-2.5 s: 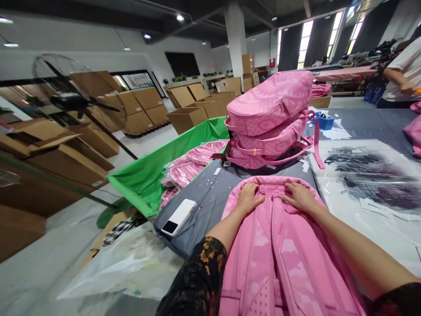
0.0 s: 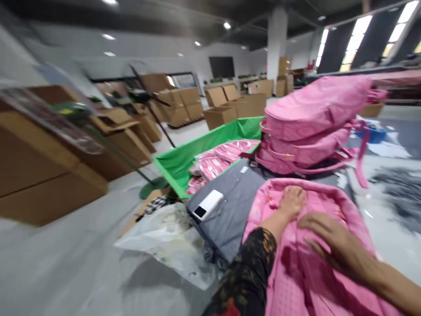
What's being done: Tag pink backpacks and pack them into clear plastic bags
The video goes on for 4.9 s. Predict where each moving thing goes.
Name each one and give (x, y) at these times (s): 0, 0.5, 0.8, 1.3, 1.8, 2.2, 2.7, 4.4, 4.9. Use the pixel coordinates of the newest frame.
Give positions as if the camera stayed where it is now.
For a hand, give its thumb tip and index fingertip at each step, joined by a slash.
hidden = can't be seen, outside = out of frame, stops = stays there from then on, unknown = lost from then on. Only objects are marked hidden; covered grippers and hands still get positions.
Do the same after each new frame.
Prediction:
pink backpack: (309, 250) (310, 267) (308, 259) (305, 257) (307, 249) (299, 250) stops
left hand: (306, 204)/(304, 194) (328, 287)/(323, 284) (325, 310)/(316, 304) (302, 261)/(309, 256) (299, 256)/(305, 241) outside outside unknown
right hand: (307, 241)/(293, 233) (291, 269)/(292, 272) (313, 239)/(304, 249) outside (293, 280)/(297, 286) outside outside outside unknown

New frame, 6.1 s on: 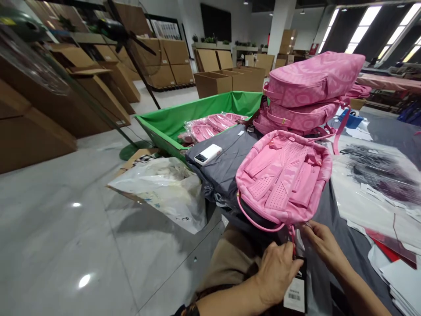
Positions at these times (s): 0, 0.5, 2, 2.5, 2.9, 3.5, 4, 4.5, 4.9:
black barcode hang tag: (295, 288) (293, 268) (290, 264) (294, 262) hidden hidden hidden hidden hidden
translucent white wrapping paper: (301, 243) (296, 244) (300, 256) (301, 257) (286, 261) (284, 265) (287, 270) stops
left hand: (304, 263)/(297, 254) (288, 243)/(285, 234) (283, 233)/(278, 230) (285, 227)/(278, 226) (284, 226)/(280, 227) (286, 231)/(282, 228) (288, 228)/(283, 230) (290, 232)/(290, 233) (291, 232)/(291, 234)
right hand: (299, 223)/(302, 236) (289, 230)/(291, 228) (305, 228)/(306, 231) (303, 226)/(303, 226) (286, 225)/(289, 233) (291, 240)/(285, 228) (290, 226)/(292, 226) (290, 237)/(286, 231) (290, 232)/(289, 231)

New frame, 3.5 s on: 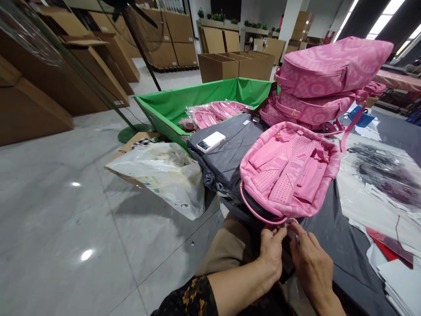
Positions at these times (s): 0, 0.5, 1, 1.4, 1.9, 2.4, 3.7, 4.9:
black barcode hang tag: hidden hidden hidden hidden (291, 272) (297, 270) (297, 272) (303, 274)
translucent white wrapping paper: (288, 260) (289, 263) (290, 264) (290, 264) (291, 265) (306, 278) (316, 290) (307, 274)
left hand: (289, 226)/(285, 222) (291, 223)/(285, 224) (293, 227)/(293, 228) (294, 227)/(294, 228) (294, 226)/(296, 222) (300, 229)/(301, 226) (299, 235)/(291, 235) (298, 229)/(296, 225)
right hand: (294, 235)/(288, 223) (293, 220)/(295, 221) (292, 232)/(289, 225) (293, 227)/(292, 226) (293, 223)/(294, 230) (298, 222)/(296, 230) outside (305, 233)/(305, 237)

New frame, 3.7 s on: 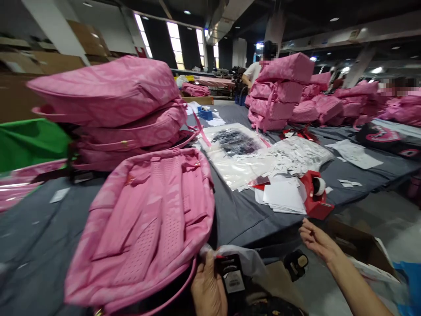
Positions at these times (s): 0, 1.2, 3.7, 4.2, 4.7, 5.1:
translucent white wrapping paper: (249, 267) (234, 271) hidden hidden hidden hidden
left hand: (213, 248)/(212, 251) (201, 252)/(209, 240) (196, 215)/(196, 207) (205, 213)/(198, 196) (204, 211)/(199, 193) (205, 209)/(199, 193)
right hand: (305, 215)/(313, 227) (215, 240)/(219, 241) (247, 187)/(245, 193) (231, 161)/(237, 163) (245, 151)/(248, 154) (245, 163)/(245, 159)

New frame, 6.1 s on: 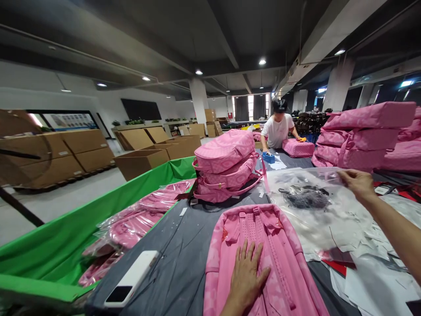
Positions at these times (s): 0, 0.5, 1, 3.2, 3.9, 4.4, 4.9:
pink backpack: (258, 266) (258, 266) (258, 266) (258, 266) (264, 290) (265, 280) (265, 271)
clear printed plastic bag: (294, 211) (278, 226) (283, 234) (245, 198) (255, 247) (259, 262) (264, 279)
left hand: (269, 267)/(261, 243) (252, 238)/(250, 246) (250, 260)/(241, 227) (221, 231)/(218, 235) outside/(173, 300) unknown

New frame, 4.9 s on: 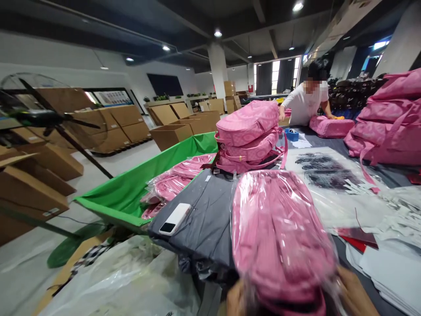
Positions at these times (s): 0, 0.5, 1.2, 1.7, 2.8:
pink backpack: (280, 233) (272, 208) stops
black barcode hang tag: hidden (316, 304) (322, 315) (321, 303) (330, 310)
translucent white wrapping paper: hidden outside outside (336, 306) outside
clear printed plastic bag: (280, 237) (275, 229) stops
left hand: (245, 260)/(245, 257) (249, 293)/(258, 296) (323, 297)/(312, 294) outside/(309, 291) (310, 298)/(308, 315)
right hand: (324, 271)/(317, 271) (351, 298)/(351, 289) outside/(314, 312) outside/(318, 297) outside

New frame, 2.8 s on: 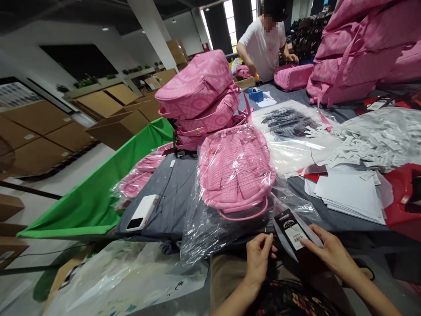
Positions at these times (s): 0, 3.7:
clear printed plastic bag: (234, 189) (235, 178)
right hand: (301, 237)/(303, 238) (298, 216)/(295, 213)

